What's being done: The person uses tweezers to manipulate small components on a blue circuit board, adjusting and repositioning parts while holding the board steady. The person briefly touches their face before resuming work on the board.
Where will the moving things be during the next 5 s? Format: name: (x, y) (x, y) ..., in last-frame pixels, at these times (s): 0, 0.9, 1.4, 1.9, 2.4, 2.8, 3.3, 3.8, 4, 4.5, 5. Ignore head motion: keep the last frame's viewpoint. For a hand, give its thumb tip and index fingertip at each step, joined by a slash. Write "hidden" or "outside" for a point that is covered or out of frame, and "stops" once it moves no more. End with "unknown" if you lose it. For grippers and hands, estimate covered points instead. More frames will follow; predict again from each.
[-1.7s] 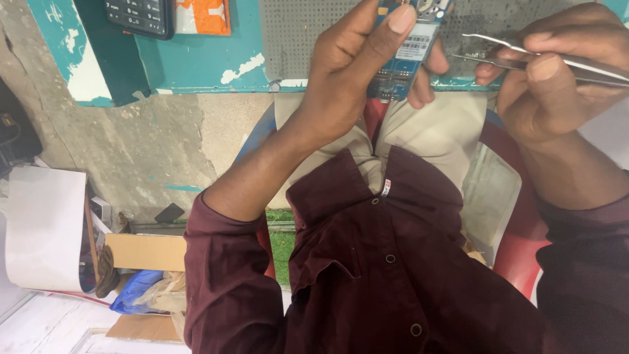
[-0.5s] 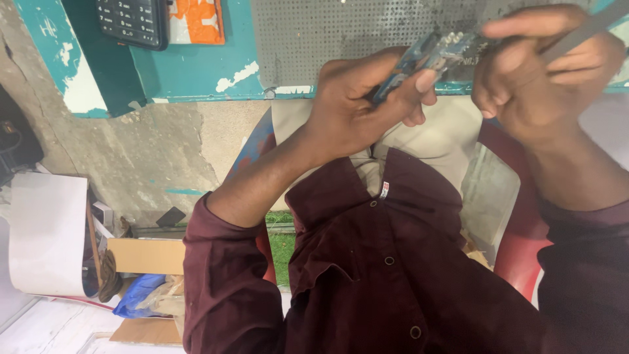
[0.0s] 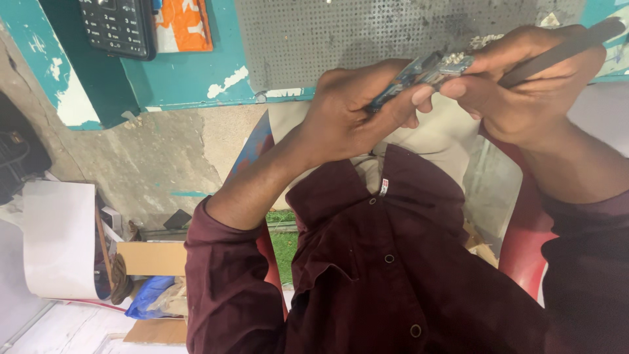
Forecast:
blue circuit board: (418, 81) (415, 68) (415, 66) (415, 82) (411, 91) (410, 92) (411, 92) (413, 84) (413, 77) (410, 58) (406, 55)
metal tweezers: (531, 67) (533, 53) (530, 48) (529, 64) (528, 77) (528, 78) (528, 77) (530, 69) (528, 63) (522, 42) (526, 26)
small perforated metal shield: hidden hidden hidden hidden hidden hidden hidden hidden hidden (427, 53) (429, 39)
left hand: (424, 98)/(429, 88) (418, 86)/(422, 89) (421, 84)/(425, 85) (423, 98)/(425, 91) (420, 107)/(419, 100) (418, 107)/(422, 92) (421, 110)/(424, 89) (422, 99)/(421, 97) (422, 91)/(420, 96) (419, 75)/(425, 76) (410, 57)/(429, 48)
right hand: (453, 78)/(471, 74) (450, 69)/(461, 65) (456, 59)/(466, 57) (459, 76)/(474, 69) (455, 93)/(475, 79) (453, 96)/(473, 79) (455, 95)/(475, 80) (456, 82)/(472, 71) (455, 73)/(467, 69) (453, 56)/(465, 54) (455, 46)/(456, 36)

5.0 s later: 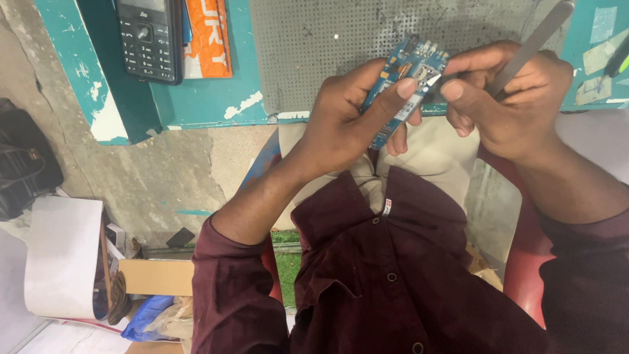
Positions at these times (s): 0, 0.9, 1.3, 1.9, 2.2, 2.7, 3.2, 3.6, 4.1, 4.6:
blue circuit board: (405, 88) (408, 92) (411, 92) (408, 95) (398, 88) (382, 83) (397, 78) (401, 79) stops
metal tweezers: (513, 67) (516, 63) (516, 65) (508, 73) (534, 36) (541, 47) (545, 87) (536, 89) (545, 75) (543, 79)
small perforated metal shield: (426, 76) (429, 80) (430, 79) (429, 82) (420, 71) (406, 55) (418, 52) (424, 60) stops
left hand: (408, 91)/(426, 83) (412, 94)/(426, 85) (417, 97)/(429, 87) (416, 95)/(428, 98) (398, 74)/(414, 89) (380, 55)/(407, 76) (396, 48)/(410, 82) (404, 75)/(418, 84) (412, 83)/(421, 82) (389, 64)/(422, 75)
right hand: (450, 82)/(450, 73) (451, 78)/(454, 73) (450, 78)/(459, 76) (446, 82)/(457, 77) (526, 37)/(491, 53) (613, 16)/(539, 45) (526, 97)/(543, 62) (513, 97)/(521, 69) (538, 85)/(545, 52) (539, 90)/(543, 58)

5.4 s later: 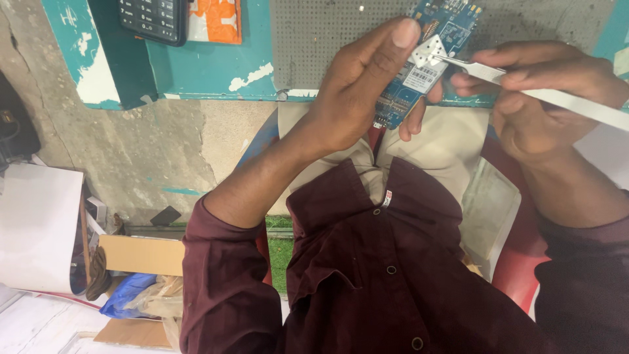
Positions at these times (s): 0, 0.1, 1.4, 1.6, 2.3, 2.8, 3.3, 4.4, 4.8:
metal tweezers: (539, 91) (540, 91) (555, 82) (552, 103) (541, 114) (543, 109) (548, 102) (550, 91) (558, 97)
left hand: (399, 37)/(436, 63) (409, 44)/(439, 58) (424, 64)/(438, 57) (427, 64)/(439, 55) (429, 79)/(437, 72) (427, 85)/(433, 81) (427, 85)/(435, 77) (428, 85)/(436, 79) (423, 76)/(439, 61)
right hand: (512, 94)/(517, 70) (510, 96)/(517, 72) (536, 97)/(540, 51) (524, 107)/(532, 69) (508, 110)/(522, 83) (519, 102)/(527, 85) (530, 97)/(532, 81) (554, 93)/(535, 85) (524, 97)/(533, 75)

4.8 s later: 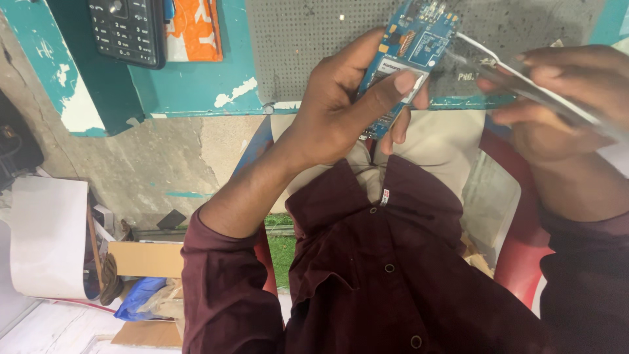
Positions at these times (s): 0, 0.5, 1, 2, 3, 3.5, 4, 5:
blue circuit board: (406, 67) (408, 73) (408, 69) (409, 75) (408, 73) (403, 73) (399, 86) (399, 86)
metal tweezers: (546, 93) (484, 129) (475, 127) (475, 124) (476, 124) (489, 121) (504, 128) (512, 127)
left hand: (406, 82)/(423, 64) (407, 93)/(423, 79) (410, 87)/(424, 65) (410, 94)/(424, 80) (408, 93)/(423, 76) (400, 87)/(420, 78) (397, 92)/(418, 88) (402, 91)/(423, 83)
right hand: (513, 94)/(521, 70) (448, 128)/(481, 103) (446, 122)/(463, 104) (443, 113)/(456, 108) (449, 108)/(457, 106) (459, 111)/(459, 102) (470, 120)/(471, 111) (495, 127)/(473, 113)

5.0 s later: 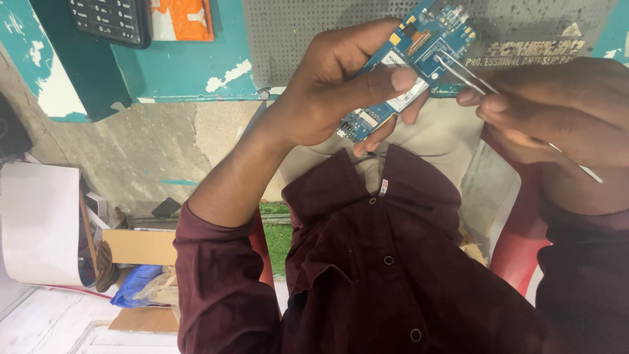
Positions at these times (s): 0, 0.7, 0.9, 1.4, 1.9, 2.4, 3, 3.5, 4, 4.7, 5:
blue circuit board: (403, 71) (398, 84) (401, 87) (405, 76) (413, 71) (415, 69) (420, 63) stops
metal tweezers: (518, 116) (532, 125) (534, 124) (532, 118) (512, 117) (510, 118) (516, 115) (516, 113) (515, 112) (507, 118) (505, 116)
left hand: (406, 76)/(429, 67) (400, 93)/(414, 96) (400, 97)/(414, 98) (409, 85)/(427, 85) (414, 82)/(436, 67) (416, 79)/(435, 70) (417, 79)/(442, 53) (416, 83)/(442, 58) (418, 81)/(441, 60) (418, 79)/(442, 50) (418, 79)/(441, 49)
right hand: (500, 116)/(478, 101) (496, 123)/(484, 103) (496, 119)/(484, 105) (500, 111)/(482, 111) (482, 117)/(483, 98) (467, 115)/(475, 105) (489, 117)/(490, 97) (477, 106)/(485, 89) (477, 102)/(483, 88) (469, 119)/(477, 109) (471, 112)/(477, 105)

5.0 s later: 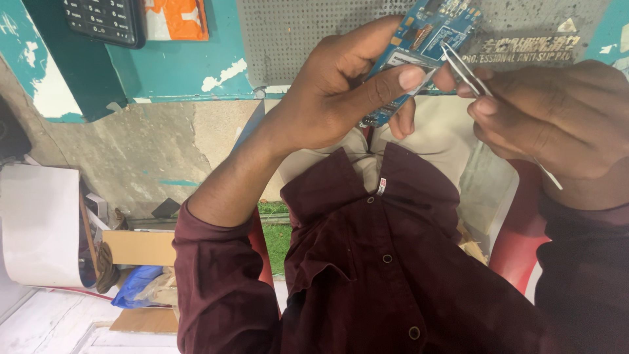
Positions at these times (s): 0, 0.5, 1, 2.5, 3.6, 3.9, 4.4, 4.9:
blue circuit board: (416, 61) (417, 57) (426, 51) (417, 60) (402, 20) outside outside hidden
metal tweezers: (500, 115) (490, 113) (484, 109) (476, 108) (546, 59) (533, 35) (515, 6) outside
left hand: (413, 78)/(436, 47) (413, 77)/(437, 43) (427, 80)/(445, 40) (419, 81)/(439, 44) (404, 37)/outside (388, 4)/outside outside unknown
right hand: (467, 111)/(472, 103) (460, 105)/(466, 98) (462, 97)/(466, 88) (449, 88)/(458, 96) (524, 40)/(540, 27) (512, 11)/outside outside outside

